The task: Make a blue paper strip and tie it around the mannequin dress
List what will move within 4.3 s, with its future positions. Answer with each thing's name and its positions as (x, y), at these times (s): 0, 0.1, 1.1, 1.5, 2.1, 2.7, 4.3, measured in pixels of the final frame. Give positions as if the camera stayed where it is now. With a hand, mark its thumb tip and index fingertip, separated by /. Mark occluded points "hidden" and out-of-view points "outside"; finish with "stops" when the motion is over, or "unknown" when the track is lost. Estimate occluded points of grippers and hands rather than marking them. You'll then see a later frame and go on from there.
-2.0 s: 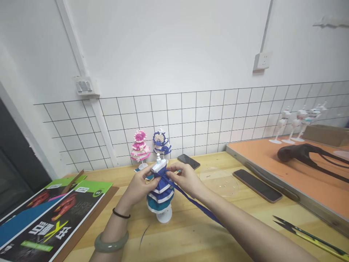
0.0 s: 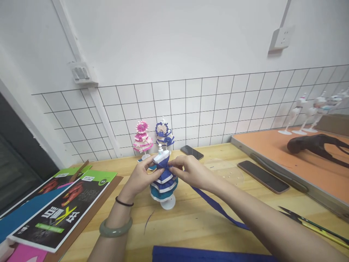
long blue paper strip: (210, 202) (212, 201) (212, 196) (211, 196) (210, 196) (210, 207) (202, 211)
left hand: (164, 169)/(165, 156) (165, 170)/(165, 155) (166, 168)/(165, 154) (165, 166)/(165, 154) (165, 166)/(163, 155) (161, 166)/(160, 156) (161, 167)/(153, 148)
right hand: (172, 169)/(165, 172) (172, 169)/(166, 173) (171, 164)/(169, 169) (172, 165)/(172, 170) (174, 168)/(173, 170) (244, 213)/(239, 211) (247, 229)/(240, 233)

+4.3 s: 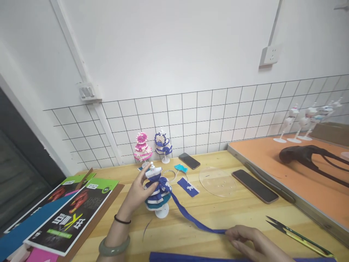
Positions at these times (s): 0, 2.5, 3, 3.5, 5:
roll of white tape: (169, 175) (182, 152) (209, 174) (244, 215) (237, 221)
right hand: (230, 239)/(225, 241) (189, 148)/(187, 150) (225, 175)/(225, 181) (238, 224)/(238, 221) (226, 219)/(225, 214)

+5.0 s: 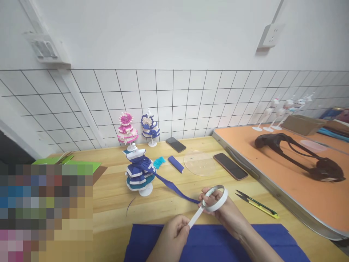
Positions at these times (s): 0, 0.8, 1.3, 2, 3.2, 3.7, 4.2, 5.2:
roll of white tape: (215, 198) (212, 214) (221, 212) (210, 218) (209, 216) (207, 209) (210, 217) (207, 207)
yellow and black thread snips: (257, 205) (257, 205) (257, 205) (254, 198) (215, 213) (211, 220) (214, 218) (211, 219)
short strip of white tape: hidden hidden hidden hidden (195, 236) (190, 245) (192, 250) (193, 245)
left hand: (192, 224)/(192, 232) (192, 232)/(191, 236) (186, 228)/(188, 231) (194, 224)/(193, 233) (205, 225)/(199, 222) (208, 227)/(200, 216) (207, 228)/(201, 224) (204, 221)/(202, 214)
right hand: (204, 196)/(204, 191) (206, 205)/(207, 204) (223, 215)/(218, 207) (250, 194)/(246, 193) (201, 210)/(206, 226) (200, 221)/(204, 232) (201, 217)/(206, 231) (207, 218)/(209, 226)

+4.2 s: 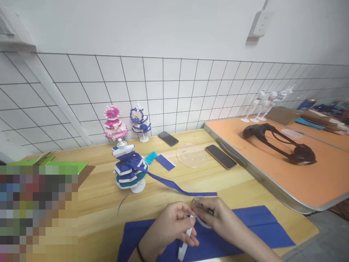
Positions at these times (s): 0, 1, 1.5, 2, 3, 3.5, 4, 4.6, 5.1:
roll of white tape: (203, 212) (200, 203) (201, 203) (198, 211) stops
yellow and black thread snips: (206, 210) (203, 211) (202, 208) (210, 205) (236, 191) stops
short strip of white tape: (185, 242) (186, 238) (187, 237) (179, 240) (170, 236) stops
left hand: (200, 219)/(194, 216) (197, 213)/(194, 206) (197, 216)/(195, 206) (193, 215)/(188, 196) (165, 207)/(161, 189) (154, 216)/(154, 193) (154, 218)/(154, 194) (132, 197)/(133, 188) (127, 161)/(119, 145)
right hand: (194, 209)/(199, 221) (200, 209)/(201, 217) (197, 206)/(202, 217) (207, 202)/(208, 209) (181, 197)/(175, 198) (152, 196)/(152, 202) (152, 197)/(156, 201) (154, 205)/(159, 211) (149, 179)/(152, 184)

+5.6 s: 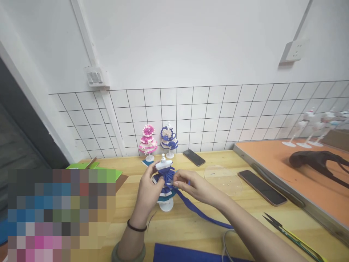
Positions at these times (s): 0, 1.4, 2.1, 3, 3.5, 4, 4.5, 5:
long blue paper strip: (196, 211) (186, 203) (184, 208) (188, 208) (190, 208) (190, 206) (188, 202) (171, 180)
right hand: (176, 183)/(176, 186) (170, 174)/(172, 179) (169, 174)/(170, 178) (169, 172)/(179, 169) (173, 169)/(171, 162) (172, 173)/(171, 174) (171, 175)/(169, 176) (172, 178)/(166, 176)

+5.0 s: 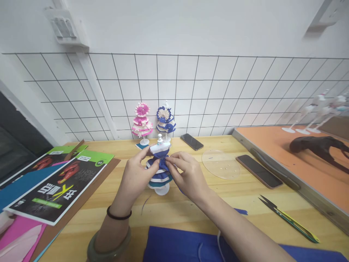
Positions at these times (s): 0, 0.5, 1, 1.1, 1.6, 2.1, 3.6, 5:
small mannequin in blue, white and teal paper dress: (160, 165) (160, 165) (159, 166) (160, 166) (159, 169) (158, 171) (154, 174) (155, 173)
long blue paper strip: (170, 166) (189, 201) (186, 202) (187, 202) (184, 202) (186, 207) (160, 168) (192, 205)
right hand: (169, 163)/(162, 160) (167, 160)/(162, 161) (165, 168)/(164, 165) (164, 168)/(164, 167) (166, 171)/(165, 171) (166, 171)/(166, 175) (161, 171)/(161, 174) (163, 163)/(164, 166)

